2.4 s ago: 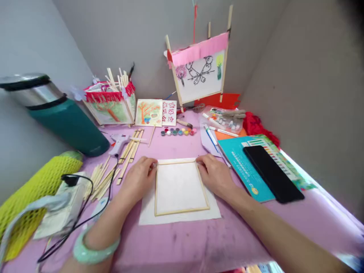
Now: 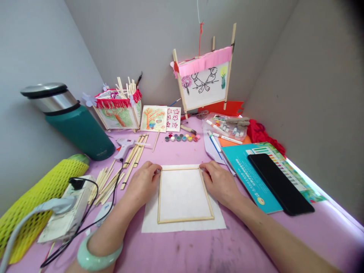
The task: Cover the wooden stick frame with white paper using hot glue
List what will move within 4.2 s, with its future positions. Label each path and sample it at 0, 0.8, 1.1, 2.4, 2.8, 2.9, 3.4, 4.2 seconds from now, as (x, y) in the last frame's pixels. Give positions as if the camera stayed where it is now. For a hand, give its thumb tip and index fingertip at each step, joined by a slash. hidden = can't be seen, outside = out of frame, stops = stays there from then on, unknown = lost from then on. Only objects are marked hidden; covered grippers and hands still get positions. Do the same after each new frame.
left hand: (157, 172)/(162, 170) (150, 165)/(155, 158) (171, 188)/(177, 179) unknown
right hand: (205, 171)/(200, 169) (218, 164)/(213, 167) (215, 174)/(211, 176) unknown

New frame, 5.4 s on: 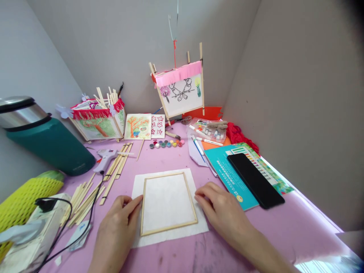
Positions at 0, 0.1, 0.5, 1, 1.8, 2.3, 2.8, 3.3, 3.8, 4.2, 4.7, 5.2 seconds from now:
left hand: (138, 204)/(143, 198) (138, 204)/(143, 198) (138, 204)/(143, 198) (137, 204)/(143, 197) (140, 205)/(143, 198) (141, 204)/(144, 198) (140, 204)/(143, 197) (139, 204)/(143, 197) (139, 204)/(143, 197) (145, 226)/(146, 206) (144, 232)/(148, 208) (146, 229)/(148, 207)
right hand: (199, 195)/(196, 201) (196, 191)/(195, 197) (190, 185)/(193, 190) (193, 185)/(194, 190) (193, 185)/(194, 190) (192, 183)/(194, 189) (198, 186)/(196, 189) (199, 193)/(198, 197) (199, 194)/(199, 199) (193, 189)/(197, 195) (192, 192)/(199, 196) (192, 193)/(198, 196)

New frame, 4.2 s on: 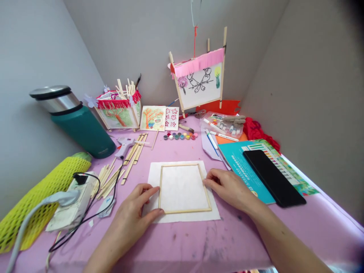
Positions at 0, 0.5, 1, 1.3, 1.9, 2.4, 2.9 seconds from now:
left hand: (160, 206)/(161, 190) (159, 211)/(162, 192) (161, 209)/(162, 191) (161, 209)/(162, 190) (162, 208)/(163, 191) (161, 205)/(163, 193) (154, 201)/(156, 190)

